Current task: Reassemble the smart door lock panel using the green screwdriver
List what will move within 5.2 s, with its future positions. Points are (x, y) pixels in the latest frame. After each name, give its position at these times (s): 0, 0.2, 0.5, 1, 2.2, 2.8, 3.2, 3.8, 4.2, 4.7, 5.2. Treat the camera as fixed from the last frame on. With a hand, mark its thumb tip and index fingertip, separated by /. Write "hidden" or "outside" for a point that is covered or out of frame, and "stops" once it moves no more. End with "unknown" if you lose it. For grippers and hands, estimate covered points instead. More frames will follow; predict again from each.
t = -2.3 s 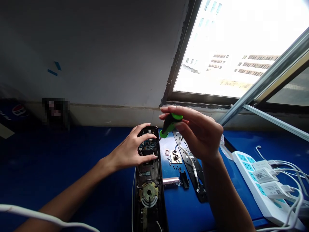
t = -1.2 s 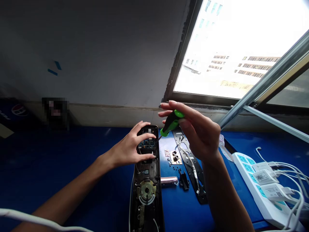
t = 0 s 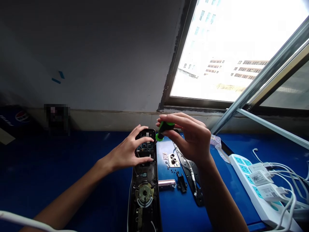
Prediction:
green and black screwdriver: (163, 131) (164, 128) (174, 125) (171, 136) (183, 125) (186, 122) (182, 124) (178, 118) (169, 114) (163, 115) (163, 115)
left hand: (151, 160)/(153, 143) (151, 160)/(154, 142) (152, 163)/(155, 140) (158, 156)/(161, 148) (158, 163)/(160, 151) (155, 155)/(154, 155) (154, 152)/(153, 155) (153, 150)/(152, 151) (153, 148)/(152, 132) (154, 148)/(153, 134) (154, 149)/(153, 135)
right hand: (163, 132)/(161, 116) (161, 133)/(160, 112) (170, 128)/(176, 104) (167, 138)/(169, 128) (178, 121)/(184, 107) (181, 118)/(198, 104) (177, 120)/(194, 105) (172, 123)/(189, 91) (164, 123)/(179, 94) (158, 125)/(166, 99) (157, 125)/(165, 99)

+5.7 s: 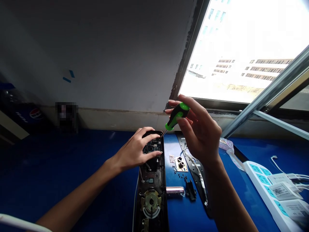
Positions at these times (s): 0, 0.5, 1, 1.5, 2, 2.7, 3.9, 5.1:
green and black screwdriver: (174, 119) (180, 125) (178, 123) (179, 125) (179, 126) (176, 121) (192, 141) (185, 136)
left hand: (161, 153)/(161, 137) (161, 153)/(161, 137) (161, 153)/(162, 138) (161, 153)/(162, 138) (161, 153)/(162, 137) (160, 149)/(162, 136) (173, 161)/(176, 153) (164, 156)/(170, 153)
right hand: (178, 122)/(180, 98) (181, 122)/(183, 105) (188, 120)/(183, 100) (179, 126)/(182, 106) (183, 123)/(179, 108) (174, 127)/(177, 102) (186, 147)/(188, 135) (179, 138)/(179, 123)

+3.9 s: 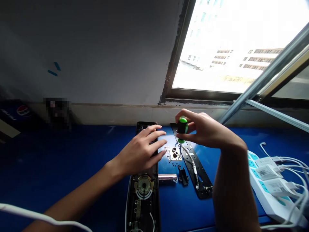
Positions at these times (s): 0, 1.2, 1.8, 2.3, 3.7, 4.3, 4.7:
green and black screwdriver: (182, 131) (175, 126) (173, 111) (168, 112) (171, 111) (177, 111) (177, 110)
left hand: (164, 151)/(167, 143) (156, 146)/(161, 143) (143, 151)/(146, 145) (143, 146)/(144, 146) (145, 144)/(141, 147) (147, 144)/(143, 143) (148, 140)/(144, 143)
right hand: (177, 137)/(178, 126) (169, 128)/(170, 114) (169, 105)/(185, 89) (164, 109)/(178, 91) (164, 106)/(189, 92) (171, 100)/(202, 96) (170, 102)/(202, 95)

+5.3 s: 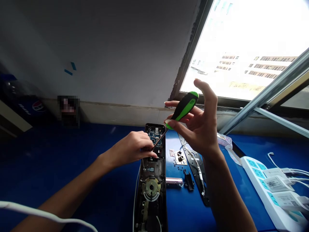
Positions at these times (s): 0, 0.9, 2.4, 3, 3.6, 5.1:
green and black screwdriver: (179, 113) (160, 113) (156, 116) (149, 120) (155, 124) (153, 126)
left hand: (156, 158)/(148, 154) (148, 149)/(144, 141) (150, 149)/(146, 144) (146, 152)/(147, 131) (147, 154)/(149, 134) (147, 154)/(147, 136)
right hand: (168, 125)/(194, 80) (154, 126)/(167, 92) (152, 129)/(159, 96) (147, 128)/(150, 100) (154, 125)/(154, 104) (157, 126)/(153, 106)

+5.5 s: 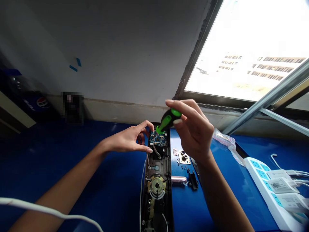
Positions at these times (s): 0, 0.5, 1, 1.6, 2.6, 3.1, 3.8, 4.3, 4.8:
green and black screwdriver: (165, 123) (164, 120) (159, 124) (160, 118) (185, 141) (171, 165) (174, 179) (175, 183) (173, 182)
left hand: (154, 152)/(154, 134) (154, 153)/(154, 133) (154, 153)/(156, 134) (152, 148)/(157, 125) (171, 151)/(176, 150) (170, 152)/(174, 153) (170, 153)/(173, 153) (171, 157)/(175, 156) (171, 157)/(174, 158)
right hand: (172, 123)/(169, 102) (162, 127)/(163, 98) (159, 132)/(155, 106) (160, 125)/(159, 100) (180, 146)/(180, 138) (178, 167)/(166, 166) (183, 180)/(168, 180) (179, 179)/(169, 181) (171, 169)/(170, 172)

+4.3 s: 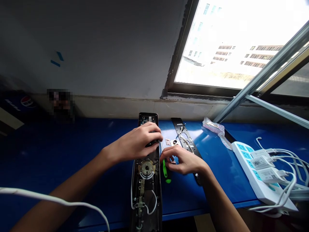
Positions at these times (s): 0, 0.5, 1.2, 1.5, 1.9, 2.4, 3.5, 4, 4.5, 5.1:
left hand: (159, 144)/(163, 144) (159, 145)/(162, 145) (158, 145)/(161, 145) (155, 142)/(161, 142) (160, 144)/(165, 145) (147, 135)/(150, 133) (160, 138)/(164, 139) (139, 136)/(144, 138) (138, 133)/(143, 135) (138, 133)/(144, 136)
right hand: (169, 165)/(160, 167) (162, 157)/(161, 160) (162, 155)/(160, 156) (164, 146)/(163, 148) (168, 141)/(165, 140) (165, 134)/(161, 132) (162, 138)/(163, 135) (154, 136)/(157, 133) (149, 141)/(154, 139) (148, 143)/(155, 139)

